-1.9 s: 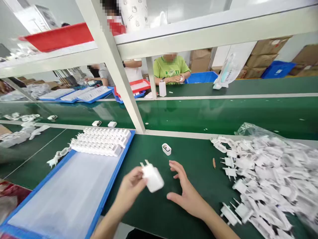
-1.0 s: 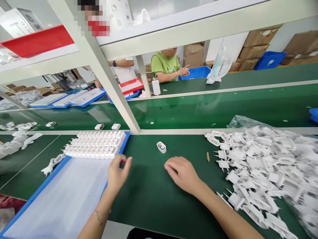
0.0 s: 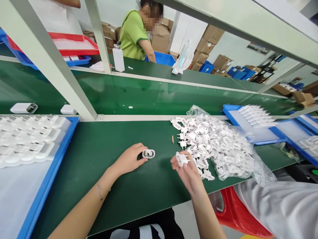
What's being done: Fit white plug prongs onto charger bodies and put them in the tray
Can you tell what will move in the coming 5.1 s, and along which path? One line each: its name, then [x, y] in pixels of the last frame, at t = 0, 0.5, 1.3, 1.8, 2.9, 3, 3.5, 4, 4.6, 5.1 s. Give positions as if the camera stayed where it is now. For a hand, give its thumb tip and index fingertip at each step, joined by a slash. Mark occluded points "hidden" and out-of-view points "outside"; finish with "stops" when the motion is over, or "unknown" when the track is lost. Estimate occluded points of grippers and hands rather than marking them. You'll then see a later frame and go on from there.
white charger body: [149, 154] [150, 155] [147, 158] [149, 155] outside outside stops
white plug prong cap: [181, 159] [170, 154] [147, 154] [149, 152] outside outside stops
white charger body: [24, 108] [24, 108] [24, 108] [24, 108] [24, 108] [24, 108] [111, 126] [149, 134] [157, 145] [157, 145]
white plug prong cap: hidden hidden hidden hidden hidden hidden hidden [198, 153] [171, 158] [188, 147]
white charger body: [69, 110] [69, 110] [69, 110] [69, 110] [69, 110] [69, 110] [69, 110] [69, 110] [69, 110] [157, 109]
left hand: [147, 158]/[149, 155] [148, 161]/[149, 156] [150, 160]/[149, 157] [147, 155]/[148, 155] outside outside [112, 117]/[116, 108] [151, 138]/[150, 129] [172, 158]/[176, 157] [160, 112]/[154, 103]
right hand: [184, 162]/[180, 154] [172, 154]/[171, 153] [151, 155]/[148, 154] [151, 157]/[149, 153] [184, 147]/[184, 138] [185, 146]/[184, 140] [189, 145]/[185, 143] [202, 135]/[197, 138] [186, 151]/[179, 145] [190, 147]/[185, 146]

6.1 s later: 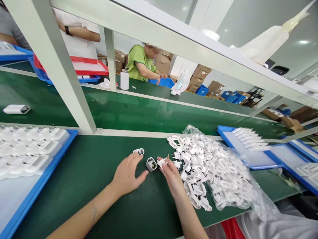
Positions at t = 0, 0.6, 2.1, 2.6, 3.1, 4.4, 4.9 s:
white charger body: [152, 164] [149, 169] [63, 194] hidden hidden hidden hidden
white plug prong cap: [162, 163] [153, 164] [72, 186] hidden hidden hidden hidden
white charger body: [139, 152] [139, 152] [139, 152] [139, 152] [139, 152] [143, 156] [141, 159]
white plug prong cap: hidden hidden hidden hidden [172, 160] [151, 150] [141, 155]
left hand: [145, 169]/[143, 153] [149, 173]/[152, 167] [53, 198]/[58, 186] unknown
right hand: [163, 163]/[163, 163] [155, 167]/[152, 166] [153, 181]/[151, 166] [176, 168]/[172, 164] [177, 159]/[173, 156] [148, 154]/[149, 150] [142, 155]/[140, 156]

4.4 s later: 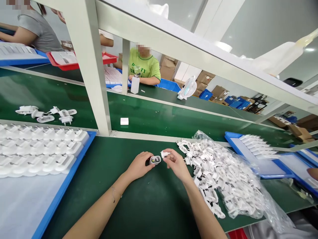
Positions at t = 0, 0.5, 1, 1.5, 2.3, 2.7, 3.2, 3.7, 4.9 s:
white charger body: [156, 159] [154, 162] [155, 161] [154, 166] [155, 164] [146, 179] outside hidden hidden
white plug prong cap: [165, 154] [157, 158] [155, 158] [156, 162] [157, 161] [150, 168] outside hidden hidden
white charger body: [124, 121] [124, 121] [124, 121] [124, 121] [124, 121] [124, 121] [162, 127] [150, 152] [154, 168]
bunch of white plug prong caps: [47, 115] [47, 115] [47, 115] [47, 115] [47, 115] [47, 115] [47, 115] [47, 115] [145, 127]
left hand: [154, 164]/[154, 161] [155, 164]/[154, 162] [154, 161]/[154, 162] [154, 168]/[155, 162] [156, 164]/[153, 164] [147, 184]/[146, 172] outside [1, 188]/outside [146, 122]/[144, 120]
right hand: [164, 157]/[163, 153] [157, 159]/[155, 159] [157, 160]/[156, 159] [158, 167]/[154, 163] [159, 165]/[158, 164] [157, 169]/[152, 165] [161, 128]/[164, 124] [156, 152]/[148, 145] [141, 125]/[142, 123]

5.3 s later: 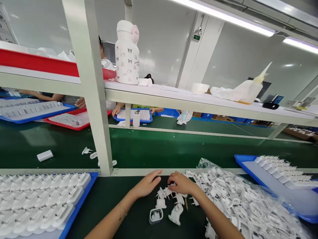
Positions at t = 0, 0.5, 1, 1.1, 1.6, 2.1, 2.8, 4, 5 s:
white charger body: [156, 215] [156, 215] [156, 215] [156, 215] [160, 218] [154, 223] [156, 226] outside hidden
white plug prong cap: hidden [135, 160] [171, 210] [178, 208] [175, 215] [161, 218] [157, 219] outside hidden
white charger body: hidden [125, 169] [125, 169] [125, 169] [125, 169] [125, 169] [125, 169] [156, 169] [143, 218]
white charger body: [45, 156] [45, 156] [45, 156] [45, 156] [45, 156] [45, 156] [45, 156] [45, 156] [131, 157]
white plug prong cap: hidden hidden hidden hidden [121, 162] [121, 162] [121, 162] [121, 162] [156, 158]
left hand: [152, 168]/[152, 163] [138, 162]/[138, 162] [174, 211]/[173, 202] [162, 208]/[161, 196] [161, 224]/[161, 215] [156, 229]/[158, 218] [155, 227]/[157, 219] outside [133, 156]/[132, 153]
right hand: [169, 187]/[168, 185] [188, 183]/[182, 182] [176, 214]/[174, 206] [179, 212]/[181, 208] [179, 213]/[174, 210] [164, 220]/[161, 215] [160, 223]/[156, 222] [159, 172]/[157, 165] [157, 160]/[157, 158]

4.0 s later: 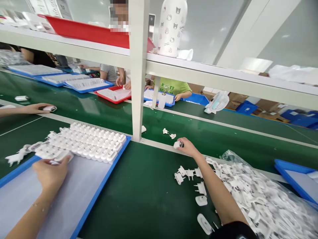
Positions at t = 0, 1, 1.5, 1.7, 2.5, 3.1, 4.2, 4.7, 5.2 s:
white charger body: [177, 145] [163, 175] stops
white charger body: [144, 129] [156, 130] [159, 182] [166, 197] [164, 201] [163, 205] [162, 208] [71, 172] [81, 162]
white plug prong cap: [172, 136] [178, 136] [198, 171] [198, 189] [175, 199] [176, 193] [163, 204] [64, 179] [75, 166]
left hand: [71, 154]/[53, 162] [158, 130]/[156, 128] [163, 188]/[165, 174] [165, 202]/[171, 192] [161, 208]/[165, 199] [159, 208]/[165, 204] [159, 213]/[163, 203] [77, 178]/[68, 178] [96, 163]/[89, 167]
right hand: [179, 148]/[177, 143] [178, 138]/[178, 137] [202, 175]/[194, 170] [200, 191]/[196, 193] [178, 202]/[177, 197] [179, 196]/[177, 191] [165, 210]/[160, 202] [165, 185]/[166, 167] [187, 184]/[180, 168]

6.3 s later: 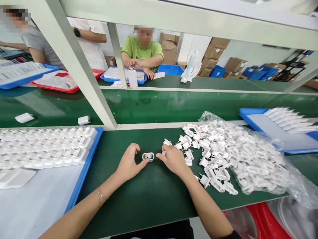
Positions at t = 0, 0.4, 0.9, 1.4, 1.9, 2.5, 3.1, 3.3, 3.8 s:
white charger body: [148, 157] [147, 157] [147, 157] [147, 159] [148, 159] [108, 172] [29, 180] stops
white plug prong cap: [164, 153] [147, 170] [151, 153] [149, 156] [149, 156] [99, 171] hidden hidden hidden
white plug prong cap: [167, 143] [167, 143] [167, 143] [167, 143] [167, 143] [167, 143] [164, 156] [164, 156] [168, 143]
white charger body: [84, 120] [84, 120] [84, 120] [84, 120] [84, 120] [84, 120] [84, 120] [84, 120] [158, 127]
left hand: [146, 160]/[143, 154] [151, 170]/[155, 167] [141, 153]/[142, 155] [148, 162]/[149, 159] [146, 157]/[147, 159] [100, 180]/[100, 172] [58, 172]/[48, 189] [132, 135]/[130, 129] [145, 123]/[150, 125]
right hand: [156, 156]/[163, 154] [140, 187]/[142, 167] [151, 154]/[150, 151] [149, 157]/[145, 157] [147, 157]/[149, 158] [150, 163]/[147, 150] [171, 157]/[163, 150] [172, 160]/[162, 154] [170, 142]/[170, 143]

